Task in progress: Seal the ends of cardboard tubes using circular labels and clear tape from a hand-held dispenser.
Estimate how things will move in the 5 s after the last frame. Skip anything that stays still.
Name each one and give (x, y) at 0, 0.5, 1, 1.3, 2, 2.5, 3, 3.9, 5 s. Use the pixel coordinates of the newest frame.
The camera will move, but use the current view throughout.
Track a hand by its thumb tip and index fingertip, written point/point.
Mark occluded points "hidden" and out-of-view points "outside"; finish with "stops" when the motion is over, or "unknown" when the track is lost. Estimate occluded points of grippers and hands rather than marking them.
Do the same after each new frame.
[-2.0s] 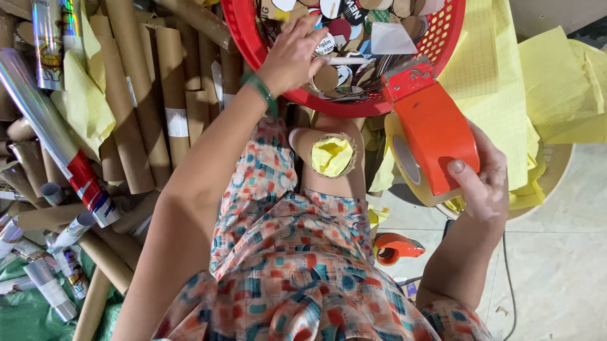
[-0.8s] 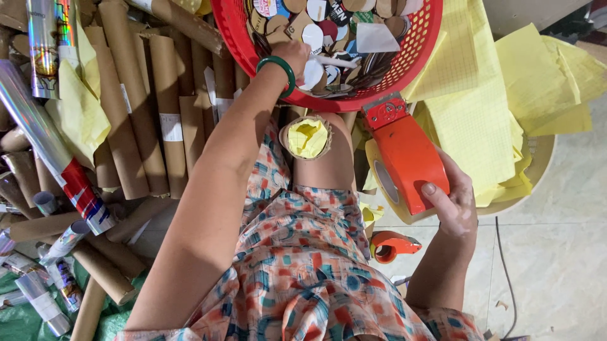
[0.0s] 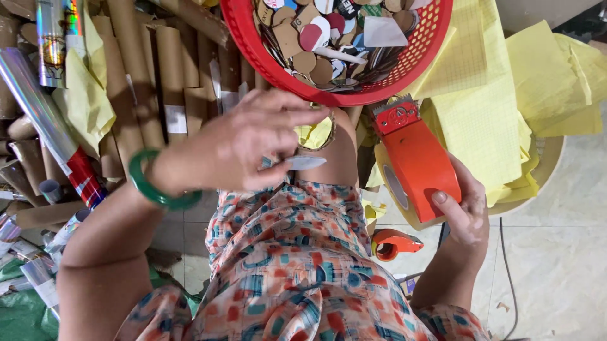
orange hand-held tape dispenser: (414, 165) (416, 165) (413, 165) (423, 175) (426, 191) (440, 209) (385, 173) (433, 179) (365, 178)
cardboard tube stuffed with yellow paper: (313, 131) (313, 131) (313, 131) (313, 131) (313, 131) (313, 131) (300, 126) (297, 133) (288, 140)
white cardboard disc: (303, 163) (312, 147) (314, 127) (311, 125) (298, 127) (298, 127) (298, 127) (288, 135) (267, 134)
left hand: (288, 175)/(277, 164) (291, 155)/(281, 152) (305, 123)/(278, 120) (305, 119)/(274, 114) (373, 100)/(373, 113) (273, 77)/(270, 72) (290, 107)/(286, 95) (300, 166)/(321, 93) (316, 144)/(302, 101)
right hand: (435, 196)/(437, 152) (438, 197)/(441, 153) (434, 201)/(436, 154) (460, 224)/(448, 167) (468, 259)/(460, 172) (499, 258)/(457, 188) (406, 196)/(396, 145) (478, 224)/(458, 158) (385, 212)/(375, 153)

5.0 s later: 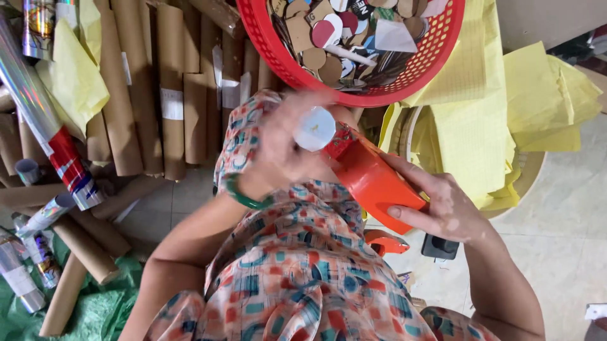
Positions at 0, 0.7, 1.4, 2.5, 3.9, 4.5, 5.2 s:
orange hand-held tape dispenser: (374, 180) (386, 180) (387, 172) (400, 178) (421, 178) (419, 180) (417, 183)
cardboard tube stuffed with yellow paper: (309, 136) (320, 118) (283, 94) (323, 138) (306, 79) (327, 142) (326, 137)
white cardboard disc: (314, 129) (324, 110) (273, 75) (338, 153) hidden hidden hidden
maroon disc with white edge: (326, 32) (326, 32) (326, 32) (326, 32) (326, 32) (326, 32) (341, 34)
left hand: (333, 142)/(327, 98) (348, 114)/(312, 75) (294, 109)/(278, 75) (280, 110)/(297, 106) (303, 126)/(287, 86) (297, 154)/(317, 117) (338, 43)/(339, 27)
right hand: (391, 214)/(385, 156) (396, 215)/(403, 160) (400, 200)/(408, 157) (411, 201)/(418, 163) (437, 205)/(442, 166) (433, 207)/(438, 169) (434, 214)/(436, 173)

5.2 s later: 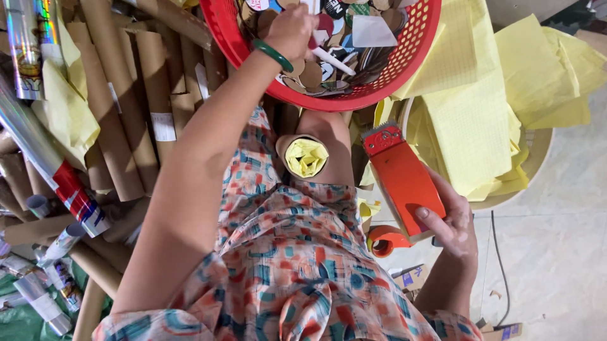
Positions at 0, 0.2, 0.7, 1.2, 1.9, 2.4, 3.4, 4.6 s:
orange hand-held tape dispenser: (402, 182) (406, 184) (396, 187) (406, 198) (400, 214) (423, 211) (396, 176) (379, 186)
cardboard tube stuffed with yellow paper: (299, 153) (299, 153) (299, 153) (299, 153) (299, 153) (299, 153) (294, 138) (284, 134)
maroon disc with white edge: (316, 38) (303, 65) (293, 150) (294, 146) (294, 146) (294, 146) (306, 130) (306, 129)
left hand: (314, 47)/(313, 31) (311, 102)/(319, 58) (299, 189)/(300, 127) (312, 199)/(308, 107) (314, 149)/(315, 150) (221, 102)/(220, 104) (317, 160)/(304, 105) (260, 108)/(267, 105)
right hand: (420, 212)/(421, 168) (425, 215)/(426, 171) (419, 224)/(417, 175) (443, 250)/(431, 184) (451, 274)/(427, 191) (466, 243)/(444, 182) (417, 210)/(417, 151) (405, 208)/(391, 173)

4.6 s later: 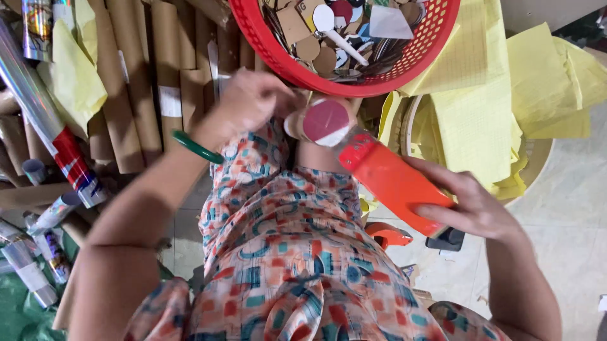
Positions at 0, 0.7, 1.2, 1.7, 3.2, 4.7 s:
orange hand-held tape dispenser: (395, 185) (388, 176) (405, 178) (420, 158) (409, 142) (431, 147)
cardboard tube stuffed with yellow paper: (305, 124) (314, 138) (305, 151) (190, 51) hidden hidden
maroon disc with white edge: (326, 122) (326, 130) (317, 144) (218, 97) hidden hidden
cardboard tube stuffed with yellow paper: hidden hidden hidden hidden (231, 139) (263, 106)
left hand: (283, 97)/(289, 95) (341, 128)/(336, 105) (324, 162)/(307, 117) (230, 115)/(169, 68) (279, 130)/(254, 109) (290, 138)/(275, 99)
right hand: (419, 208)/(409, 173) (380, 219)/(381, 157) (412, 215)/(416, 160) (429, 197)/(441, 139) (448, 167)/(442, 136) (471, 191)/(472, 156)

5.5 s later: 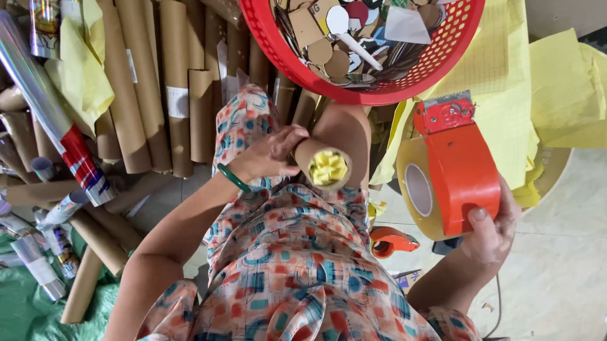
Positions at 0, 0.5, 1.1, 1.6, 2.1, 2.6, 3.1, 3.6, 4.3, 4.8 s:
orange hand-held tape dispenser: (450, 170) (446, 175) (434, 176) (423, 182) (417, 187) (415, 198) (440, 223) (386, 183) (430, 173) (416, 187)
cardboard tube stuffed with yellow paper: (320, 161) (309, 154) (309, 154) (309, 154) (309, 154) (309, 154) (309, 154) (301, 144) (309, 133) hidden
blue disc with white stripes: hidden hidden hidden (313, 141) (313, 146) (308, 146) (308, 146) (309, 137) (327, 133) (324, 145)
left hand: (298, 172)/(304, 136) (358, 76)/(343, 60) (346, 55)/(345, 53) (310, 127)/(312, 117) (308, 135)/(310, 123) (348, 136)/(357, 128) (255, 92)/(260, 100) (321, 158)/(306, 109) (313, 161)/(344, 107) (348, 117)/(359, 121)
right hand: (477, 214)/(485, 171) (471, 213)/(476, 168) (455, 217)/(460, 173) (449, 218)/(450, 171) (447, 235)/(443, 177) (451, 261)/(447, 180) (491, 266)/(469, 196) (404, 210)/(397, 157) (467, 215)/(453, 152) (464, 248)/(446, 167)

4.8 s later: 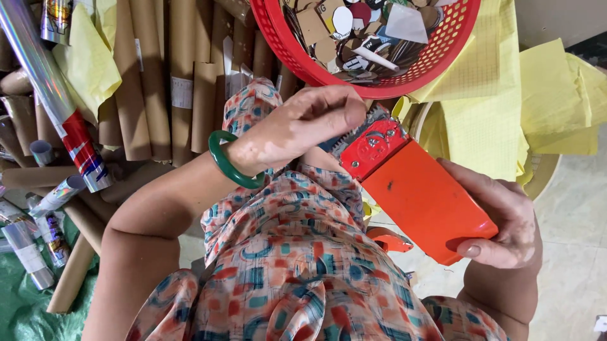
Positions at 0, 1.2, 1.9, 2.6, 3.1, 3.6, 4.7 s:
orange hand-held tape dispenser: (417, 188) (377, 179) (393, 177) (390, 172) (399, 176) (403, 179) (404, 194)
cardboard tube stuffed with yellow paper: hidden (320, 132) (298, 116) (281, 127) (283, 105) (224, 55) (318, 151)
blue disc with white stripes: (329, 144) (322, 123) (308, 105) (284, 114) (319, 149) hidden hidden
left hand: (354, 116)/(364, 121) (348, 131)/(325, 93) (327, 131)/(302, 85) (255, 108)/(262, 98) (278, 113)/(292, 108) (281, 114)/(258, 65) (334, 67)/(344, 54)
right hand: (464, 249)/(447, 168) (389, 212)/(388, 155) (408, 202)/(411, 158) (406, 200)/(411, 158) (413, 203)/(421, 161) (416, 210)/(426, 166) (415, 226)/(427, 182)

